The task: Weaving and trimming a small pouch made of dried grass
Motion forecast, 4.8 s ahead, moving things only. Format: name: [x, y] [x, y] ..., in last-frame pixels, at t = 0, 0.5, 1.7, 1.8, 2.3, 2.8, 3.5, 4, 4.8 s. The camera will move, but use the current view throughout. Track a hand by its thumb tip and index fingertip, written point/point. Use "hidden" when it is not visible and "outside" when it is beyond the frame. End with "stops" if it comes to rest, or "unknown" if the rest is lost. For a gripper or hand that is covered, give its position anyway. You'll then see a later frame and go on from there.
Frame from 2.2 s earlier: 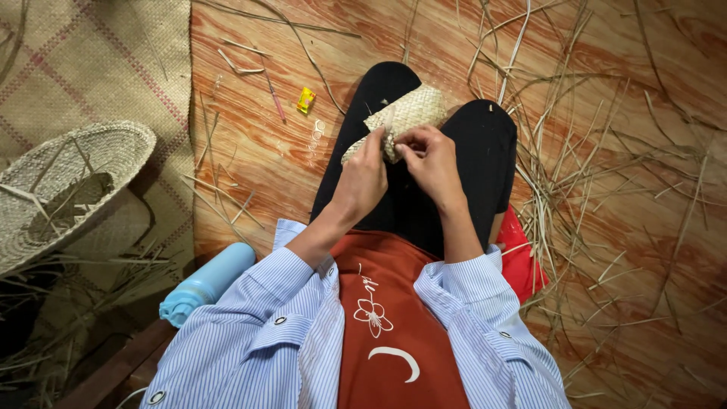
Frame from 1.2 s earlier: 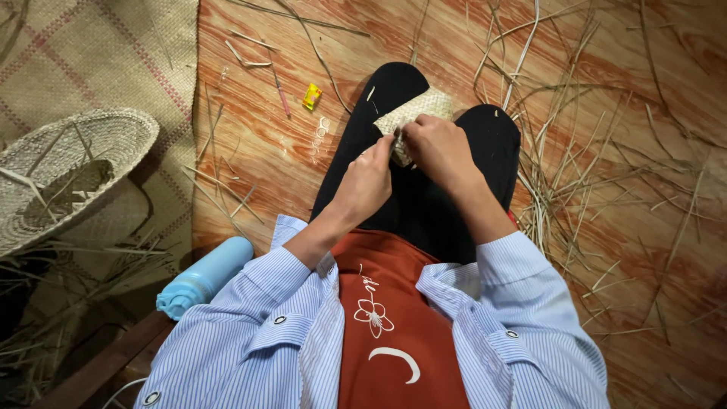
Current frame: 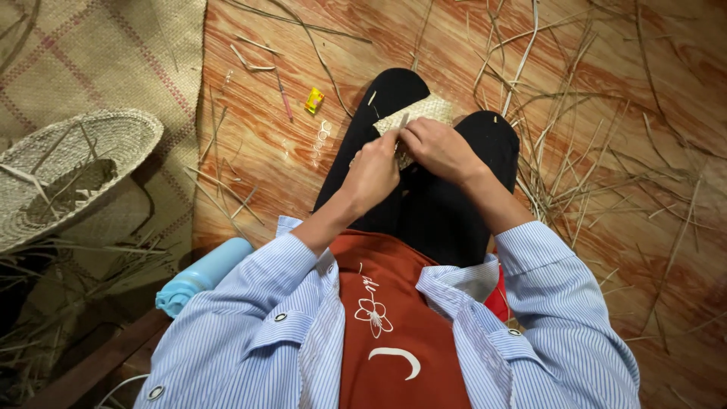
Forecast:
small woven grass pouch: [416, 117] [417, 118] [422, 123] [421, 123] [421, 123] [424, 124] [424, 125] [425, 124] [423, 132]
knife with blue handle: [398, 133] [399, 130] [397, 137] [397, 136] [401, 138] [404, 136] [400, 136] [405, 140] [413, 146]
left hand: [390, 158]/[400, 134] [389, 154]/[400, 133] [386, 160]/[400, 130] [383, 166]/[398, 135] [384, 170]/[398, 138] [387, 164]/[402, 134] [387, 161]/[401, 135] [390, 165]/[404, 142] [398, 163]/[412, 150]
right hand: [404, 140]/[403, 133] [407, 135]/[403, 128] [398, 152]/[399, 154] [397, 151]/[399, 153] [401, 146]/[399, 147] [404, 148]/[405, 144] [411, 145]/[412, 136] [412, 142]/[417, 135] [445, 120]/[451, 119]

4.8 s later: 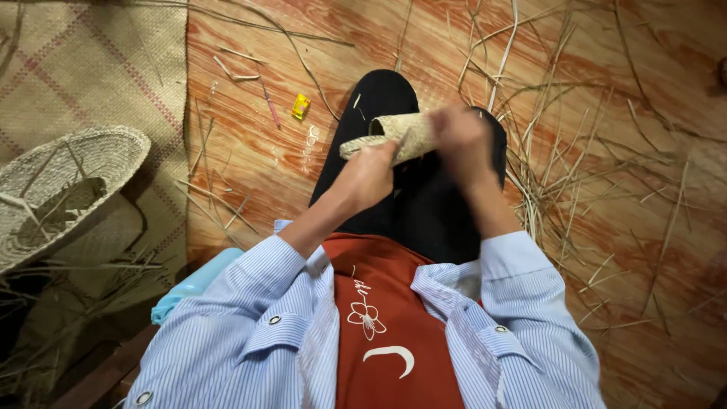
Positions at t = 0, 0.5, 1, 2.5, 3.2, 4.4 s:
small woven grass pouch: [407, 134] [399, 122] [408, 120] [389, 159] [361, 114] [390, 160]
knife with blue handle: [398, 148] [312, 126] [342, 117] [344, 140] [330, 149] [321, 144]
left hand: [384, 166]/[397, 152] [336, 124]/[332, 125] [370, 113]/[363, 109] [368, 152]/[363, 143] [370, 144]/[363, 138] [360, 145]/[358, 133]
right hand: [428, 121]/[433, 119] [377, 144]/[408, 90] [395, 149]/[431, 98] [396, 140]/[394, 140] [391, 134]/[390, 138] [401, 127]/[401, 124]

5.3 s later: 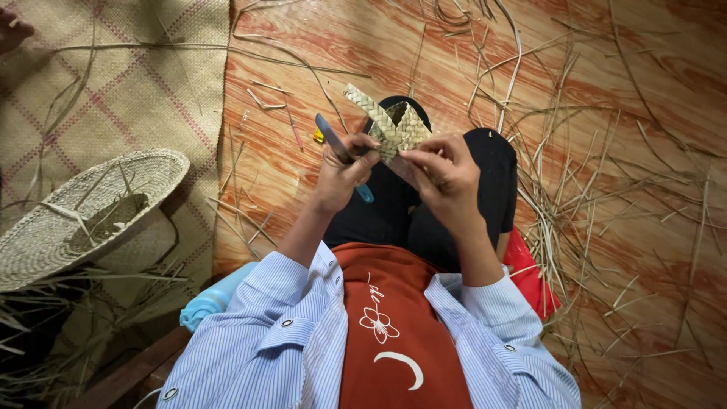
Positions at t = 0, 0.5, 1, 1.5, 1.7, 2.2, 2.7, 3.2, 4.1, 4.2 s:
small woven grass pouch: [403, 139] [391, 164] [390, 161] [388, 162] [388, 160] [387, 161] [391, 168] [386, 163] [405, 194] [399, 193]
knife with blue handle: [342, 152] [351, 157] [365, 155] [365, 157] [367, 151] [367, 161] [367, 169] [360, 157] [371, 151] [364, 149]
left hand: [379, 154]/[378, 147] [366, 150]/[356, 145] [369, 159]/[369, 162] [367, 155]/[364, 158] [370, 151]/[367, 155] [370, 164]/[367, 169] [369, 167]/[372, 174] [356, 157]/[365, 160] [397, 162]/[391, 152] [391, 157]/[384, 149]
right hand: [405, 160]/[404, 153] [404, 149]/[404, 145] [394, 165]/[394, 163] [395, 166]/[395, 164] [395, 165]/[396, 163] [397, 150]/[398, 149] [395, 148]/[391, 146] [382, 158]/[383, 155] [406, 160]/[405, 160] [402, 160]/[404, 159]

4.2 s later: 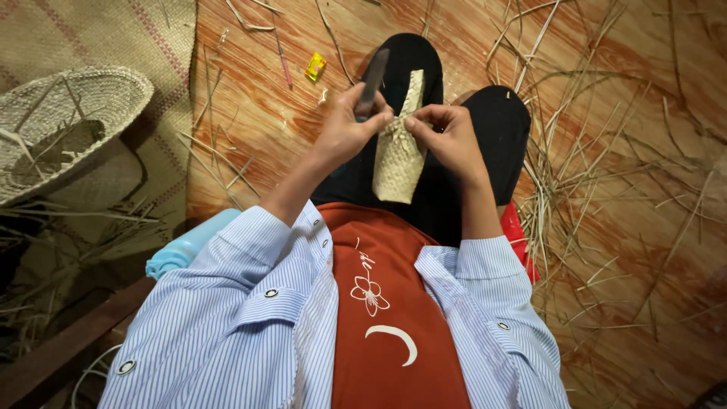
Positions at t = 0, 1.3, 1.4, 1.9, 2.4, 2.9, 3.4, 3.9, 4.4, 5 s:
small woven grass pouch: [399, 159] [391, 123] [391, 124] [386, 139] [378, 136] [383, 140] [388, 135] [392, 134] [388, 139] [378, 151]
knife with blue handle: [365, 105] [367, 124] [367, 125] [318, 135] [308, 158] stops
thin pink stick tool: [284, 64] [284, 64] [284, 64] [284, 64] [292, 74] [302, 86] [312, 99] [319, 98] [313, 104] [315, 117]
left hand: [394, 115]/[387, 105] [367, 124]/[376, 113] [367, 124]/[375, 112] [309, 129]/[309, 123] [285, 56]/[269, 50] [319, 76]/[325, 79] [372, 111]/[373, 119] [380, 109]/[382, 120] [375, 120]/[380, 121] [381, 127]/[386, 123]
right hand: [407, 121]/[408, 120] [409, 115]/[415, 106] [410, 116]/[415, 103] [423, 123]/[430, 114] [417, 124]/[399, 110] [407, 126]/[412, 121] [406, 126]/[412, 119] [404, 127]/[409, 120] [403, 129]/[408, 122] [401, 134]/[409, 128]

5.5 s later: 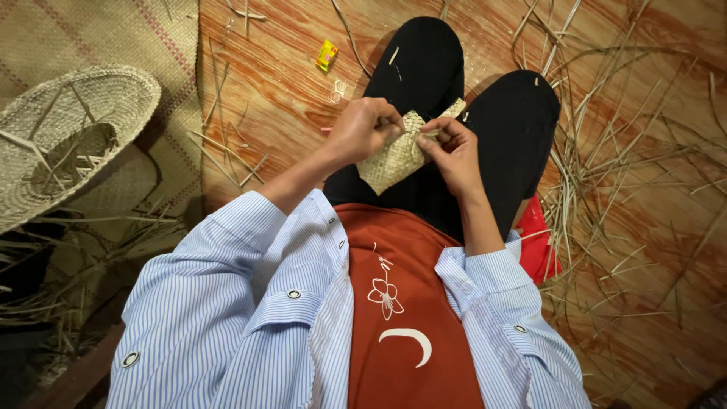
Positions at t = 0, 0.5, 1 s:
thin pink stick tool: [329, 130] [323, 141] [320, 167]
left hand: [403, 133]/[405, 126] [397, 136]/[400, 132] [390, 147]/[394, 145]
right hand: [418, 141]/[424, 128] [420, 141]/[420, 130] [407, 148]/[405, 138]

